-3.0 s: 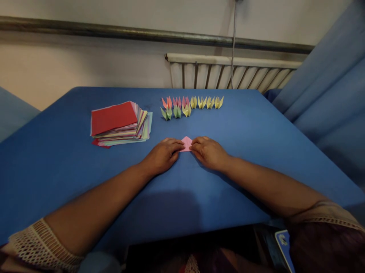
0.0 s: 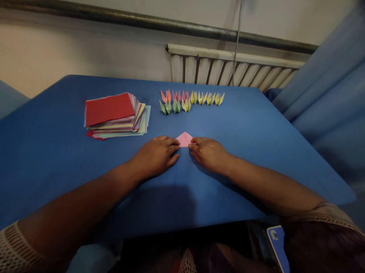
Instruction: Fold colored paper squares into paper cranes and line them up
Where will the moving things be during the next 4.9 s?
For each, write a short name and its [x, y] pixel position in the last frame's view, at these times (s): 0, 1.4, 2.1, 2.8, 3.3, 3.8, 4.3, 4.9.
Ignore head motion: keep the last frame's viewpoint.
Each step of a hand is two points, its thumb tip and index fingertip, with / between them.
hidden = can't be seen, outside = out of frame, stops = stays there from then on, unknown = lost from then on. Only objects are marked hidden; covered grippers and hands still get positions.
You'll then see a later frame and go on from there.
left hand: [181, 156]/[182, 151] [182, 153]/[185, 146] [180, 145]/[183, 146] [184, 138]/[181, 131] [183, 139]/[178, 132] [184, 143]/[181, 133] [182, 141]/[183, 135] [182, 143]/[180, 129]
right hand: [193, 151]/[190, 150] [192, 149]/[191, 149] [191, 135]/[192, 128] [191, 132]/[195, 132] [188, 143]/[190, 132] [192, 132]/[194, 139] [191, 132]/[193, 139] [190, 139]/[190, 137]

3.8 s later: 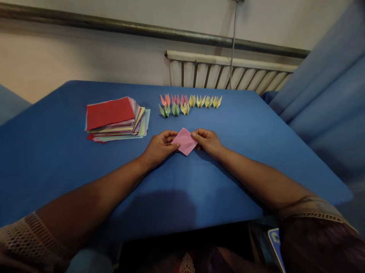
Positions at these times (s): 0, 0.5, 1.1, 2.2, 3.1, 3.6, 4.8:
pink folded origami paper: [185, 142] [184, 141] [182, 137] [180, 136] [180, 135] [180, 136] [186, 136]
right hand: [190, 134]/[193, 141] [190, 134]/[192, 141] [189, 141]/[189, 139] [188, 138]/[189, 139] [189, 140]/[188, 140] [187, 143]/[187, 142] [185, 138]/[189, 137]

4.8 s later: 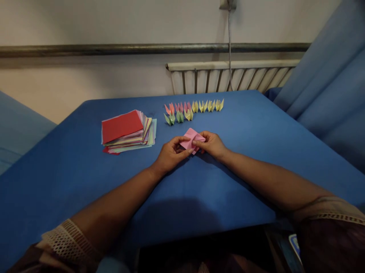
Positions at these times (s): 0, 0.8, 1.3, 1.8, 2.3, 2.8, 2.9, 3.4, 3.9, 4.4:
pink folded origami paper: [193, 141] [190, 141] [189, 147] [186, 148] [188, 148] [188, 145] [187, 146] [186, 148] [190, 148] [191, 141]
left hand: [194, 152]/[191, 140] [186, 144]/[182, 144] [187, 145]/[183, 145] [182, 145]/[179, 145] [180, 145]/[179, 144] [175, 141]/[176, 140] [176, 140]/[176, 141] [182, 145]/[177, 139] [180, 142]/[175, 138] [188, 151]/[184, 138]
right hand: [192, 143]/[196, 142] [193, 142]/[197, 141] [189, 144]/[191, 148] [188, 145]/[188, 147] [189, 146]/[189, 147] [190, 144]/[189, 144] [190, 144]/[189, 145] [187, 150]/[186, 146] [188, 145]/[188, 146] [192, 138]/[190, 138]

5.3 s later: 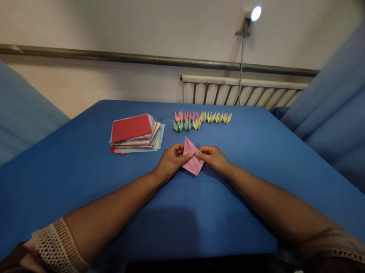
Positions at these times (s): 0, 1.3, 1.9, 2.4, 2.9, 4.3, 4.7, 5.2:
pink folded origami paper: [193, 158] [190, 165] [186, 167] [186, 167] [193, 168] [201, 164] stops
left hand: [195, 155]/[190, 151] [190, 167]/[193, 150] [175, 164]/[180, 158] [174, 184]/[178, 168] [192, 169]/[198, 166] [199, 165]/[196, 167] stops
right hand: [194, 153]/[199, 159] [204, 166]/[206, 165] [199, 179]/[191, 168] [198, 180]/[191, 169] [205, 179]/[197, 167] [219, 178]/[205, 168] stops

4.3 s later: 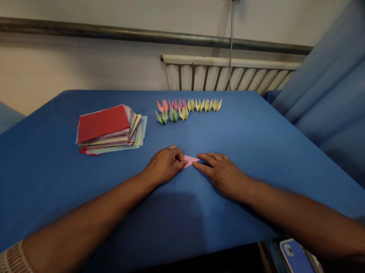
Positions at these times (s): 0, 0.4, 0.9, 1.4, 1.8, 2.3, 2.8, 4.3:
pink folded origami paper: [189, 161] [189, 161] [188, 161] [188, 161] [188, 161] [178, 163] [177, 163] [182, 147]
left hand: [186, 162]/[183, 164] [186, 162]/[183, 164] [185, 162]/[183, 164] [184, 162]/[184, 160] [184, 162]/[186, 163] [174, 163]/[179, 161] [166, 178]/[177, 166] [181, 150]/[180, 153]
right hand: [209, 173]/[193, 164] [209, 173]/[193, 163] [210, 171]/[195, 162] [202, 173]/[196, 155] [201, 178]/[201, 158] [190, 186]/[186, 162] [194, 184]/[194, 161] [192, 149]/[196, 132]

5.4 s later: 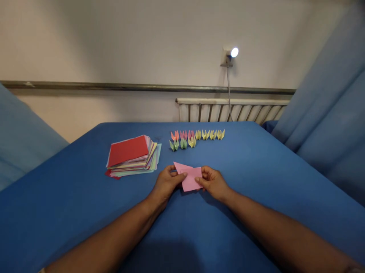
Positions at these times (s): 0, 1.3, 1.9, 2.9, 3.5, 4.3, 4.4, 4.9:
pink folded origami paper: [190, 177] [190, 183] [192, 183] [194, 182] [193, 182] [192, 168] [191, 163] [190, 163]
left hand: [190, 175]/[182, 169] [196, 204]/[198, 177] [189, 204]/[194, 191] [189, 188]/[187, 192] [188, 186]/[186, 188] [189, 174]/[188, 170] [189, 170]/[188, 166] [186, 167]/[185, 170]
right hand: [193, 181]/[194, 176] [194, 211]/[191, 185] [202, 203]/[197, 189] [202, 187]/[203, 190] [203, 189]/[203, 190] [196, 174]/[198, 174] [195, 169]/[197, 170] [196, 168]/[197, 169]

